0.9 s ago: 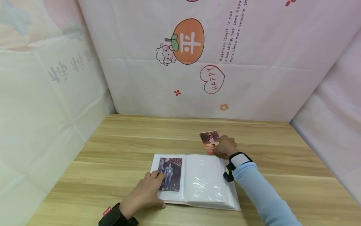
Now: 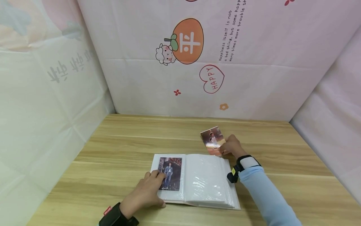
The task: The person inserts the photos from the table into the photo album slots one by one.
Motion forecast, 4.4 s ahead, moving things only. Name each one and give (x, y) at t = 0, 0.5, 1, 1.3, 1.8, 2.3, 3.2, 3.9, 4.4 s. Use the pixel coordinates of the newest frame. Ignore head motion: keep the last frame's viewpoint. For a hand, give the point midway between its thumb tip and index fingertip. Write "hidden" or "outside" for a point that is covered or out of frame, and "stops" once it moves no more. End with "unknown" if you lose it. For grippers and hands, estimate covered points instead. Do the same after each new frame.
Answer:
photo of a running child: (214, 141) (216, 139) (219, 136) (219, 136) (219, 136) (210, 130) (200, 138) (197, 137) (202, 141)
left hand: (170, 192) (170, 191) (187, 192) (201, 197) (202, 199) (203, 199) (205, 197) stops
right hand: (227, 146) (228, 142) (231, 141) (231, 141) (232, 140) (222, 136) (213, 145) (209, 145) (215, 144)

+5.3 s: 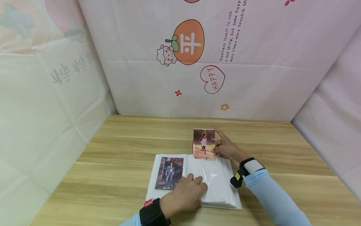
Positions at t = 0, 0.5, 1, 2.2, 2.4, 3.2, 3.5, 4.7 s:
photo of a running child: (204, 144) (205, 143) (205, 149) (205, 159) (205, 160) (203, 167) (203, 169) (203, 173)
right hand: (216, 139) (217, 138) (217, 142) (216, 148) (216, 149) (213, 154) (213, 156) (213, 157)

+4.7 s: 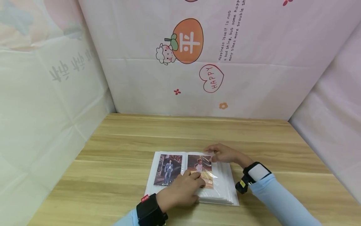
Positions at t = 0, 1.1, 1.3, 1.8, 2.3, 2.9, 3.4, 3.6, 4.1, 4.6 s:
left hand: (205, 194) (204, 193) (204, 193) (191, 168) (174, 152) (171, 154) (166, 153) (167, 153) (168, 152) (162, 147)
right hand: (211, 155) (227, 174) stops

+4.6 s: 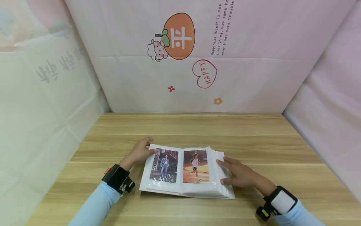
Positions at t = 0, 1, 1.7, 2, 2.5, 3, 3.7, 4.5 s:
white photo album: (186, 172) (186, 171) (186, 171) (186, 171) (188, 170) (191, 169) (199, 170) (205, 171)
left hand: (158, 145) (152, 157) (152, 156) (153, 156) (159, 166) (169, 165) (182, 170) (201, 189)
right hand: (223, 170) (223, 170) (240, 182) unknown

